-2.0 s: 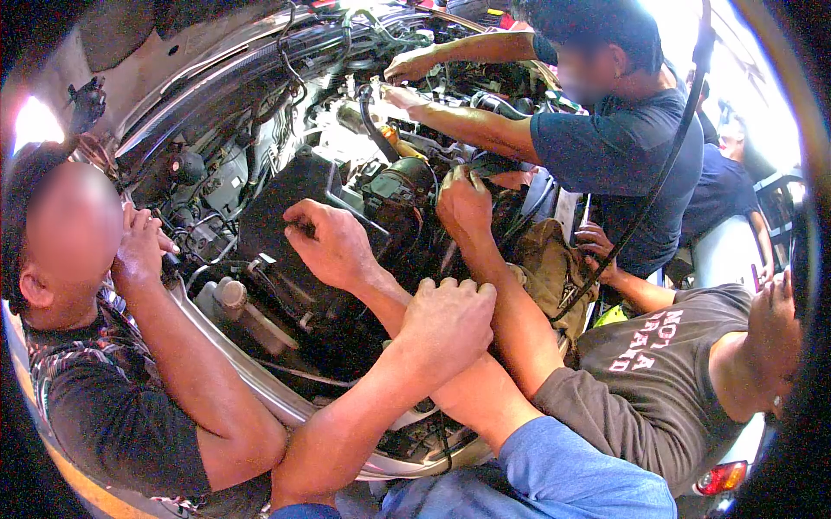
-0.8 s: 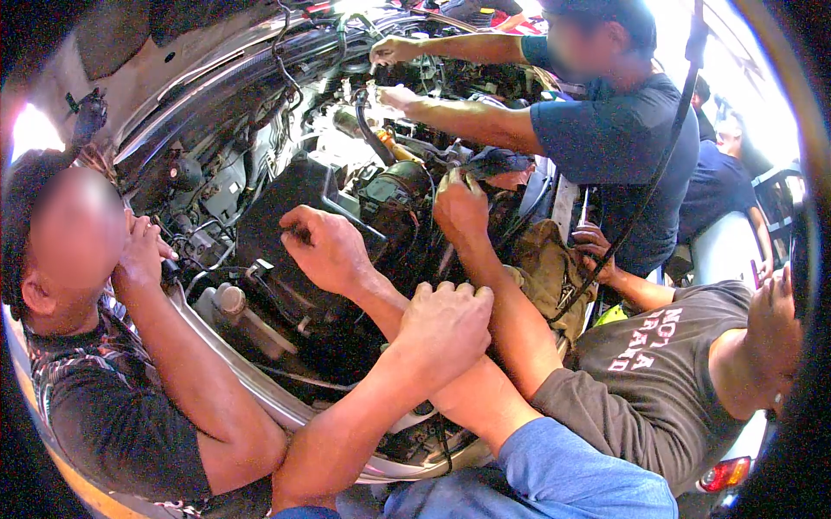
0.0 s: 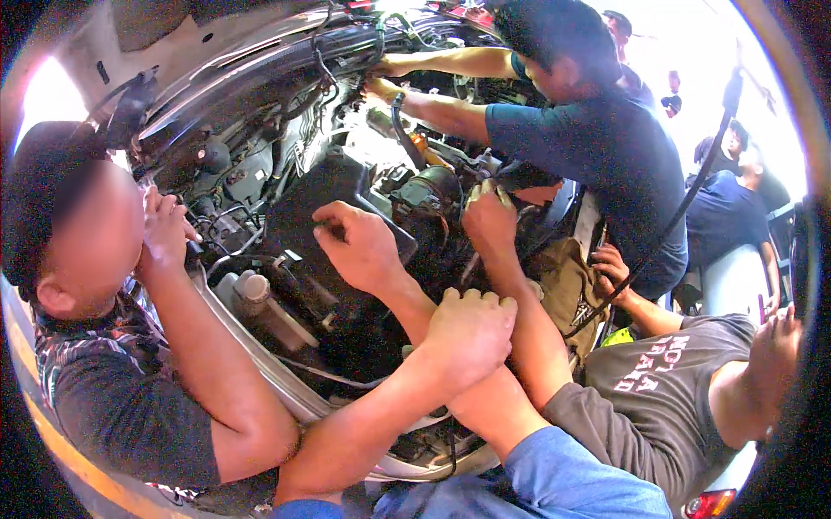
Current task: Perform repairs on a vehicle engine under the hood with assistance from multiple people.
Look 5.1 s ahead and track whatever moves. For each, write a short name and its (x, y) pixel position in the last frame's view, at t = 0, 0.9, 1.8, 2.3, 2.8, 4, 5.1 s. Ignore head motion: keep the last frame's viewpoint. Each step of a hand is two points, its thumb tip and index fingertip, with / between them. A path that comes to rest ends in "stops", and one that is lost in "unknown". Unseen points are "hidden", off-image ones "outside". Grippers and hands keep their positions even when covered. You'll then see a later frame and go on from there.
left hand: (500, 336)/(495, 315) (516, 392)/(519, 366) (521, 416)/(523, 397) (522, 418)/(523, 398) (515, 424)/(525, 394) stops
right hand: (318, 232)/(321, 218) (339, 235)/(337, 220) (330, 239)/(329, 221) stops

